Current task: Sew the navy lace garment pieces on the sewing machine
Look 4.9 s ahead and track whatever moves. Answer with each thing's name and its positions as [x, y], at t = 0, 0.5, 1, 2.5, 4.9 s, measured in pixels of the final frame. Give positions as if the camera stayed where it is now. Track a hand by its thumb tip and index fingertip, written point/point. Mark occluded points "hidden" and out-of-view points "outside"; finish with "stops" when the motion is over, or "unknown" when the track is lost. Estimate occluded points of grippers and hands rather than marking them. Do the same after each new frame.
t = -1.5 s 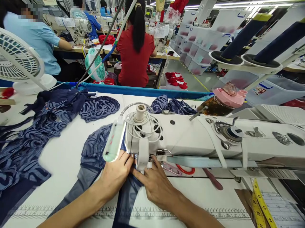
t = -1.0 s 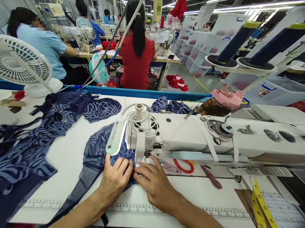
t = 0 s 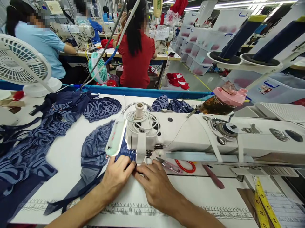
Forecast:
navy lace bra: [98, 155] [97, 150] [97, 154] [97, 145] [24, 219]
right hand: [145, 181]/[132, 172] [146, 176]/[133, 164] [141, 177]/[134, 168] [147, 164]/[136, 159] outside/[58, 218]

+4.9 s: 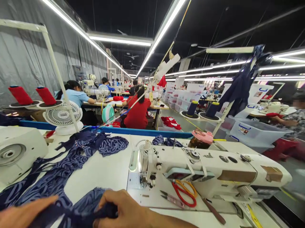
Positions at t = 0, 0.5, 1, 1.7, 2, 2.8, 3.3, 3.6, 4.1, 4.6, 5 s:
navy lace bra: [83, 209] [118, 221] [117, 217] [121, 217] [119, 208] outside [108, 174] [111, 173] [113, 167] [116, 165] [117, 165]
right hand: outside/[99, 215] [138, 213]/[136, 192] [144, 208]/[142, 205] [146, 212]/[140, 202] [145, 215]/[139, 201] [126, 204]/[124, 207] [115, 196]/[111, 194] outside/[127, 224] [136, 221]/[135, 213] outside/[134, 218] [144, 193]/[141, 183]

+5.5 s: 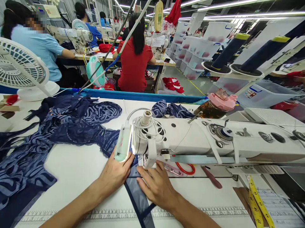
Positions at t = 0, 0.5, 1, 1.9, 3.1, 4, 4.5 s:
navy lace bra: [106, 139] [106, 137] [99, 154] [122, 194] [128, 173] [131, 173] [131, 171]
left hand: [127, 162]/[136, 158] [128, 157]/[135, 152] [96, 164]/[88, 163] unknown
right hand: [140, 177]/[137, 168] [134, 186]/[132, 173] outside/[106, 225] [187, 211]/[174, 203] [133, 162]/[141, 162] [144, 177]/[138, 176] [150, 172]/[136, 165]

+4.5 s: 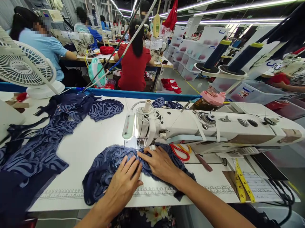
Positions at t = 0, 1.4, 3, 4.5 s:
navy lace bra: [133, 157] [138, 161] hidden [259, 221]
left hand: [141, 176]/[142, 164] [118, 199]/[124, 185] outside [125, 179]/[133, 178]
right hand: [150, 158]/[138, 152] [172, 195]/[164, 181] unknown

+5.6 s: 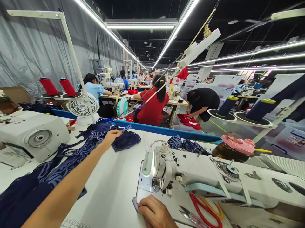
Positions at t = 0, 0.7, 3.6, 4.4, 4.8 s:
navy lace cup piece: [124, 136] [130, 192] [141, 179] [132, 172] [133, 173]
left hand: [125, 135]/[124, 137] [136, 176]/[137, 177] [141, 184]/[145, 184] [139, 182]/[146, 182] [149, 196]/[150, 198]
right hand: [146, 211]/[140, 214] [148, 216]/[139, 211] unknown

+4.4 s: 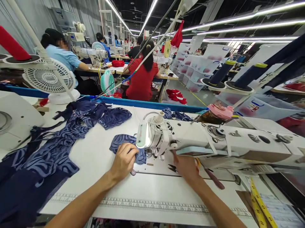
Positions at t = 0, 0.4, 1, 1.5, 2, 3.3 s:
left hand: [134, 153]/[140, 152] [144, 162]/[145, 163] [144, 158]/[142, 164] [145, 159]/[141, 165] [142, 156]/[142, 161] [142, 158]/[144, 159]

